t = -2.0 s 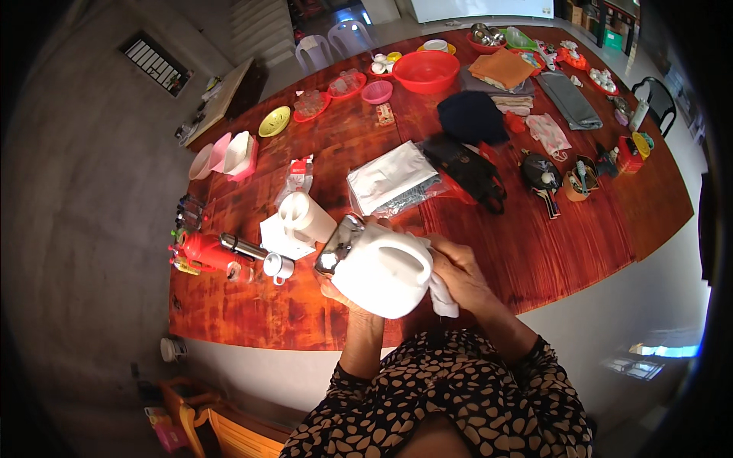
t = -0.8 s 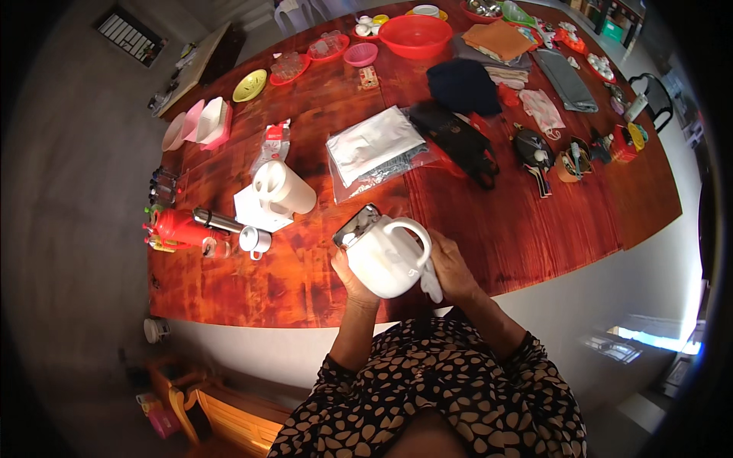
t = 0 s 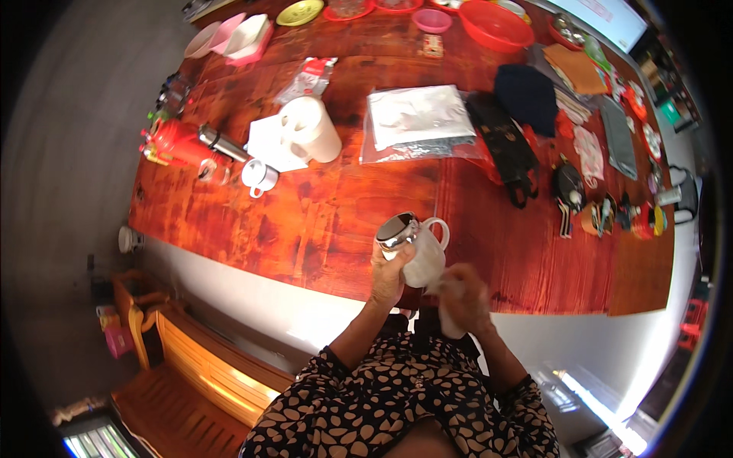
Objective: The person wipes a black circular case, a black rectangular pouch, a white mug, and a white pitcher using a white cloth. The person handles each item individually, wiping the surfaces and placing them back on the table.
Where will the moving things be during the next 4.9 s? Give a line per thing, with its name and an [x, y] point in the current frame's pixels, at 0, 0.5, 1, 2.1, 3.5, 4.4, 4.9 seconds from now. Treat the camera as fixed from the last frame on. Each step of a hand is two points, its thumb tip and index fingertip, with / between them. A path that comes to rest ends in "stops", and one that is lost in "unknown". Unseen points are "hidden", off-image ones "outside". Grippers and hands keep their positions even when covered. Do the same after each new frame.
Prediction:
white mug with mirrored lid: [413, 250] [397, 219] [371, 194] [359, 173] stops
white cloth: [448, 311] [451, 238] [404, 206] [403, 192] [389, 223] [387, 226] [266, 258]
translucent white plastic pitcher: [314, 133] [314, 133] [314, 133] [314, 133] [325, 255] [333, 261] [277, 295]
round white pitcher lid: [301, 119] [301, 119] [301, 119] [301, 119] [359, 219] [434, 246] [434, 246]
left hand: [412, 249]/[400, 225] [419, 248]/[396, 207] [384, 215]/[364, 185] [331, 184]/[309, 169] [346, 281]/[323, 280] [309, 280]/[325, 287] [256, 312]/[276, 322]
right hand: [446, 280]/[453, 263] [435, 222]/[430, 202] [392, 187]/[387, 180] [391, 174]/[393, 164] [386, 215]/[371, 205] [386, 208]/[384, 193] [248, 244]/[238, 228]

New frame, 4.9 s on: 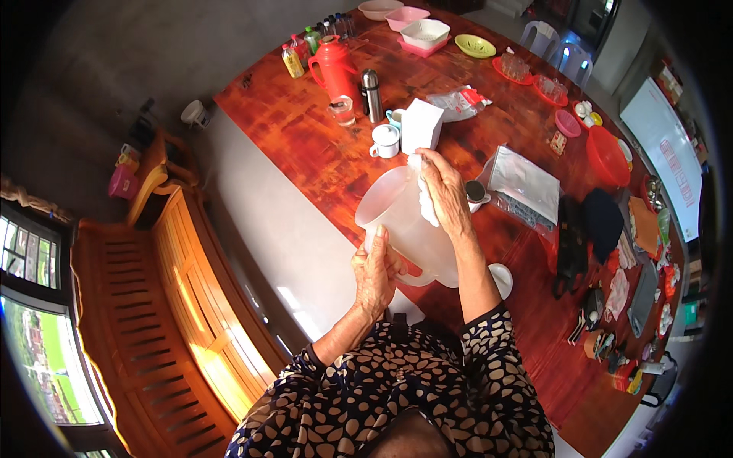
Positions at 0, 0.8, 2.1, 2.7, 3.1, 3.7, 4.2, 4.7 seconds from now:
white cloth: [424, 192] [424, 205] [375, 210] [376, 246] [407, 268] [444, 191] [458, 185] [418, 181]
translucent white plastic pitcher: [407, 227] [357, 195] [396, 219] [394, 201] [376, 202] [378, 213] [390, 216] [396, 226]
left hand: [378, 228]/[385, 248] [319, 206]/[327, 226] [344, 209]/[373, 235] [396, 247]/[383, 243] [383, 248]/[359, 242] [392, 262]/[367, 252] [394, 264]/[373, 250] [395, 268]/[378, 248]
right hand: [422, 171]/[417, 155] [427, 182]/[421, 171] [385, 219]/[368, 203] [373, 210]/[372, 189] [388, 248]/[379, 233] [435, 186]/[441, 161] [457, 173]/[464, 130] [421, 185]/[424, 166]

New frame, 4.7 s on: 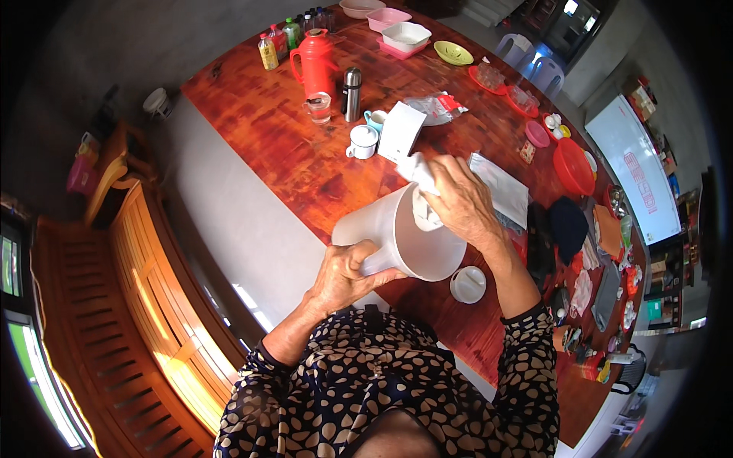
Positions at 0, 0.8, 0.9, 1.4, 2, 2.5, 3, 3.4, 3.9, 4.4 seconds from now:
white cloth: [423, 189] [434, 224] [435, 222] [406, 290] [399, 307] [352, 261] [390, 292] [412, 276] [414, 292] [418, 263]
translucent white plastic pitcher: [396, 232] [379, 249] [379, 249] [363, 266] [361, 283] [376, 297] [373, 300] [384, 297] [394, 300] [394, 302]
left hand: [398, 276]/[381, 256] [383, 299]/[373, 286] [382, 299]/[373, 286] [366, 316]/[370, 311] [367, 337]/[372, 328] [368, 343]/[370, 334] [362, 344]/[371, 334] [363, 349]/[362, 328] [362, 317]/[362, 281] [360, 310]/[364, 291]
right hand: [425, 193]/[430, 174] [430, 225]/[428, 220] [430, 223]/[428, 217] [389, 271]/[373, 265] [377, 302]/[362, 301] [340, 255]/[324, 250] [383, 292]/[357, 278] [412, 276]/[390, 257] [410, 289]/[389, 273] [416, 260]/[408, 253]

